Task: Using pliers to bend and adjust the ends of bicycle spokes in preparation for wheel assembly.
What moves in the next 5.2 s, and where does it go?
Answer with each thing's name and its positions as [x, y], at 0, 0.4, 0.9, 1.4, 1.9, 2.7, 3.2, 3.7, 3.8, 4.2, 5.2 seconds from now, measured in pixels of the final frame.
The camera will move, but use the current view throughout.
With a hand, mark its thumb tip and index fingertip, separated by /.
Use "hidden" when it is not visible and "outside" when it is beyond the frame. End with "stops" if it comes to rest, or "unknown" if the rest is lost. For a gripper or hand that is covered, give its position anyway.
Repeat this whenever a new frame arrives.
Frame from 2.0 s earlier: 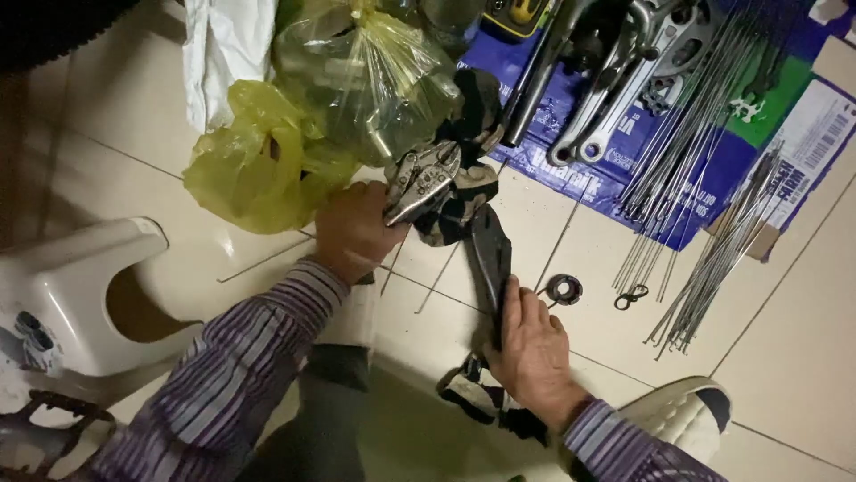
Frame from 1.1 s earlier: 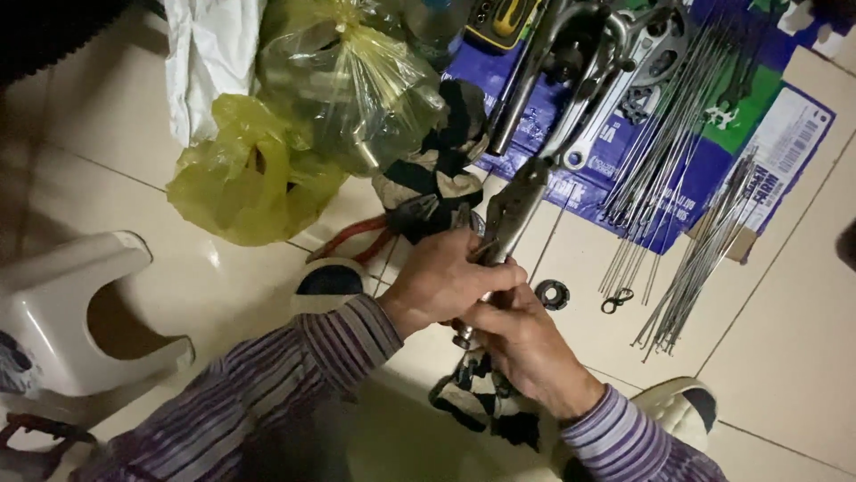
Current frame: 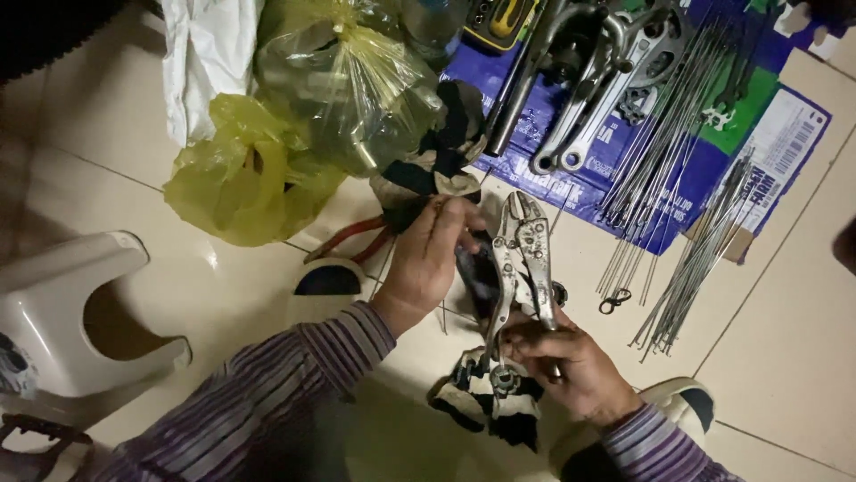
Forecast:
silver locking pliers: [524, 268] [528, 265] [538, 258] [536, 259] [532, 264] [527, 269] [526, 270] [525, 270] [526, 271] [521, 273] [501, 268]
bicycle spoke: [443, 315] [478, 189] [480, 186] [487, 187] [482, 193] [480, 199] [476, 201] [474, 202] [477, 204] [474, 205] [458, 207]
left hand: [455, 210]/[474, 211] [462, 201]/[472, 201] [483, 205]/[479, 171] [479, 200]/[489, 190] [477, 203]/[483, 195] [472, 214]/[478, 201] [475, 215]/[480, 201] [471, 213]/[476, 202] [472, 217]/[477, 204] [470, 217]/[476, 202] [454, 216]/[462, 210]
right hand: [533, 352]/[517, 314] [538, 364]/[522, 287] [544, 363]/[533, 261] [557, 370]/[539, 263] [555, 360]/[538, 272] [551, 355]/[532, 273] [542, 349]/[533, 270] [545, 335]/[543, 323] [540, 341]/[540, 340] [534, 342]/[534, 339] [508, 336]/[495, 310]

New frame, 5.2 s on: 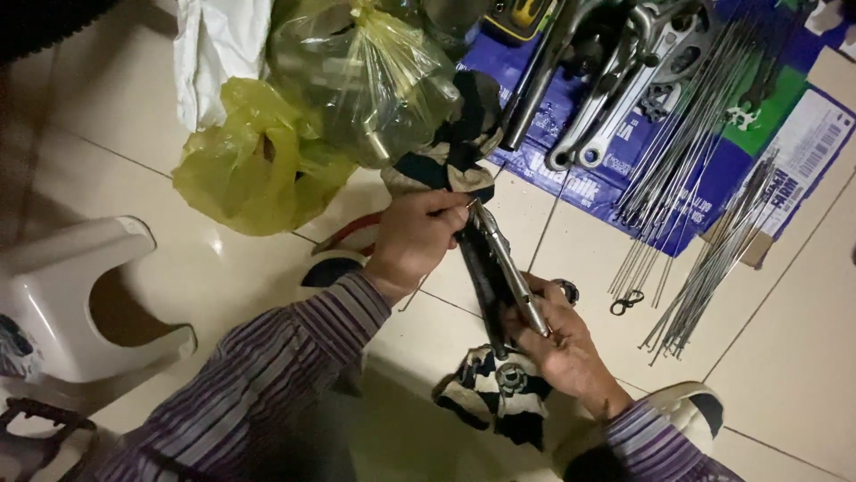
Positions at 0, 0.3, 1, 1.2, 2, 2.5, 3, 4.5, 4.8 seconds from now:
silver locking pliers: [508, 268] [508, 270] [507, 270] [507, 272] [509, 274] [508, 269] [537, 269] [520, 200] [561, 245]
left hand: [463, 214]/[471, 208] [460, 218]/[468, 211] [461, 219]/[471, 213] [462, 217]/[471, 211] [462, 221]/[468, 213] [461, 221]/[469, 214] [493, 239]/[486, 233] [531, 252]/[507, 295] [539, 260]/[516, 296]
right hand: [514, 338]/[501, 311] [516, 336]/[502, 310] [518, 339]/[516, 338] [508, 331]/[528, 345] [511, 329]/[512, 305] [532, 356]/[530, 338] [557, 337]/[540, 314] [653, 255]/[573, 256] [567, 310]/[541, 337]

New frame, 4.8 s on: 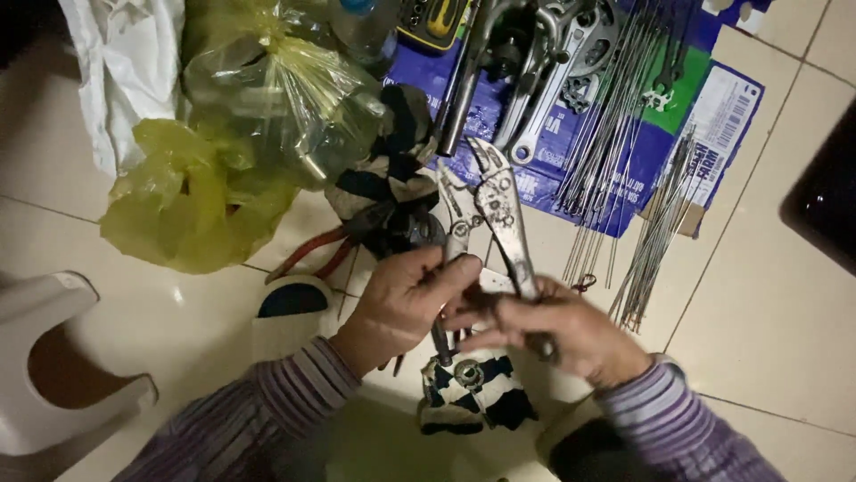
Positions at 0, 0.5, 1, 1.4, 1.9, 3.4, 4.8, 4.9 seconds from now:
silver locking pliers: [492, 241] [493, 266] [499, 268] [498, 267] [503, 283] stops
left hand: [473, 258]/[457, 296] [467, 266]/[464, 280] [479, 272]/[470, 295] [479, 266]/[467, 286] [444, 236]/[436, 228] [447, 234]/[454, 219] [440, 234]/[450, 219] [440, 235]/[450, 220]
right hand: [503, 303]/[485, 332] [477, 366]/[458, 359] [499, 335]/[482, 321] [489, 342]/[477, 331] [498, 343]/[516, 351] [511, 335]/[524, 336] [508, 333]/[514, 314] [508, 333]/[515, 317]

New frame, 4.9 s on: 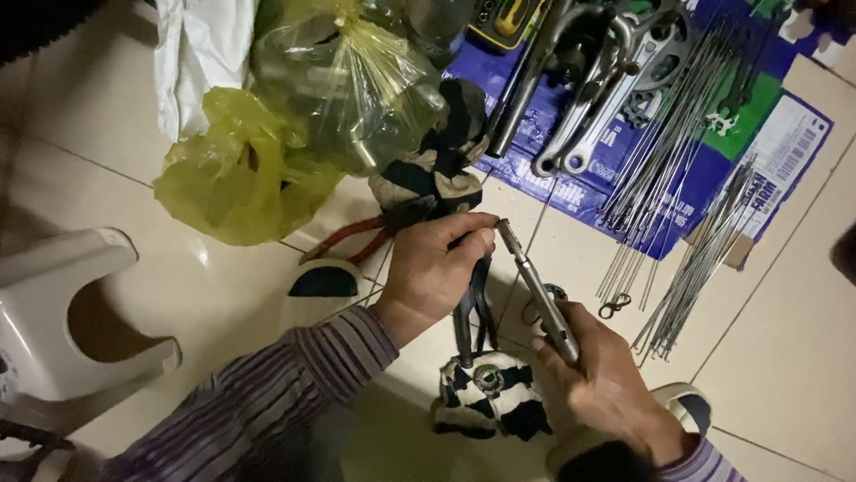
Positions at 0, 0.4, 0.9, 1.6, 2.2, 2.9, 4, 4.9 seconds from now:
silver locking pliers: [538, 289] [533, 292] [520, 282] [484, 298] [383, 269] [374, 278] [384, 281] [387, 285]
black locking pliers: [473, 297] [473, 297] [473, 297] [481, 286] [484, 281] [550, 320] [679, 347] [664, 336]
bicycle spoke: [494, 225] [488, 228] [478, 212] [453, 192] [429, 173] hidden [508, 218] [510, 221]
left hand: [487, 239]/[496, 225] [484, 241]/[491, 227] [469, 227]/[477, 205] [476, 255]/[488, 229] [379, 192]/[393, 199] [380, 215]/[389, 216] [403, 227]/[407, 222] [408, 227]/[412, 222]
right hand: [537, 346]/[545, 330] [535, 349]/[541, 333] [519, 349]/[518, 339] [485, 368]/[457, 350] [443, 329]/[487, 277] [527, 338]/[521, 326] [603, 385]/[592, 378] [602, 404]/[597, 388]

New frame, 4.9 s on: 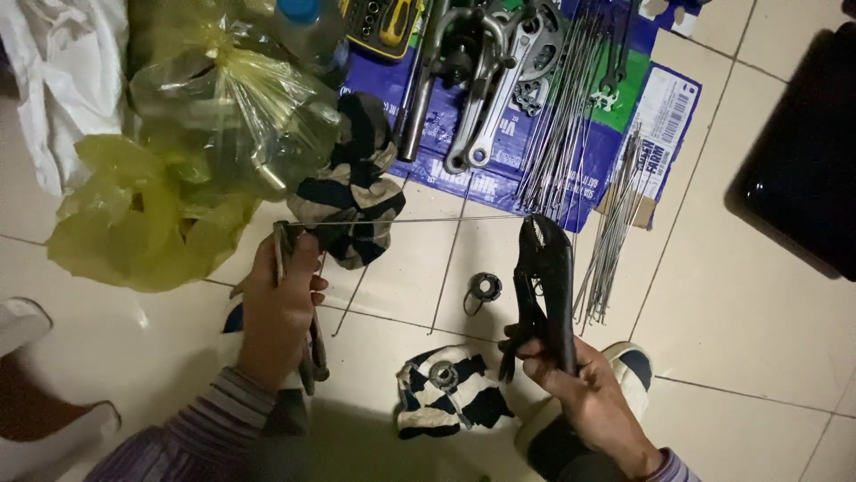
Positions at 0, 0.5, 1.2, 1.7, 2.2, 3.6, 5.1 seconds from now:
silver locking pliers: [300, 305] [300, 307] [306, 311] [316, 326] [317, 333] [327, 341] [200, 317]
black locking pliers: [546, 297] [546, 295] [549, 294] [552, 292] [556, 292] [566, 293] [548, 368]
bicycle spoke: [412, 220] [409, 222] [414, 223] [420, 227] [424, 230] [436, 235] [372, 329]
left hand: [307, 243]/[318, 238] [313, 247]/[321, 246] [318, 247]/[328, 255] [321, 252]/[333, 267] [323, 261]/[339, 276] [329, 252]/[348, 277] [278, 239]/[241, 294]
right hand: [533, 375]/[527, 362] [533, 370]/[522, 361] [539, 363]/[521, 339] [538, 356]/[528, 323] [547, 352]/[545, 318] [562, 345]/[580, 309] [587, 358]/[579, 348]

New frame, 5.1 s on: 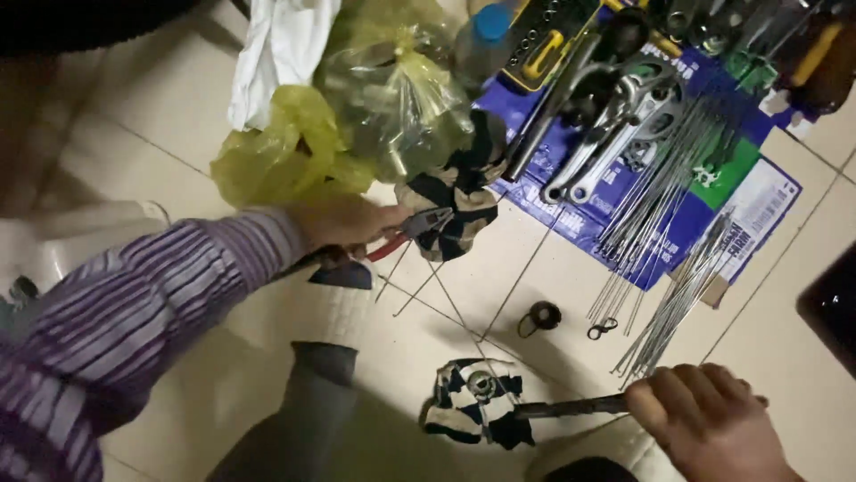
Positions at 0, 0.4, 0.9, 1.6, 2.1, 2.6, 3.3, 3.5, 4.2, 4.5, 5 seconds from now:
silver locking pliers: [328, 254] [366, 213] [399, 196] [340, 246] [328, 263] [287, 299] [328, 262] [342, 250] [401, 222] [404, 216] [337, 275]
black locking pliers: [609, 404] [560, 447] [562, 396] [551, 378] [597, 335] [617, 367] [612, 395] [574, 433] [581, 406] [564, 408] [573, 361]
bicycle spoke: [461, 315] [464, 295] [483, 270] [477, 219] [487, 221] [468, 287] [469, 302] [461, 316] [485, 296] [485, 287] [480, 231]
left hand: [409, 211]/[365, 246] [409, 218]/[435, 203] [435, 208]/[443, 178] [413, 171]/[417, 171] [371, 163]/[383, 201] [374, 227]/[371, 264] [390, 186]/[386, 216] [396, 205]/[404, 211] [422, 251]/[446, 216] [428, 238]/[444, 212] [396, 185]/[400, 208]
right hand: [648, 407]/[646, 395] [594, 450]/[589, 401] [602, 403]/[584, 407] [549, 419]/[537, 376] [574, 376]/[577, 344] [635, 358]/[657, 347] [641, 380]/[646, 387] [598, 424]/[607, 421] [617, 404]/[603, 410] [560, 443]/[563, 438] [565, 387]/[565, 361]

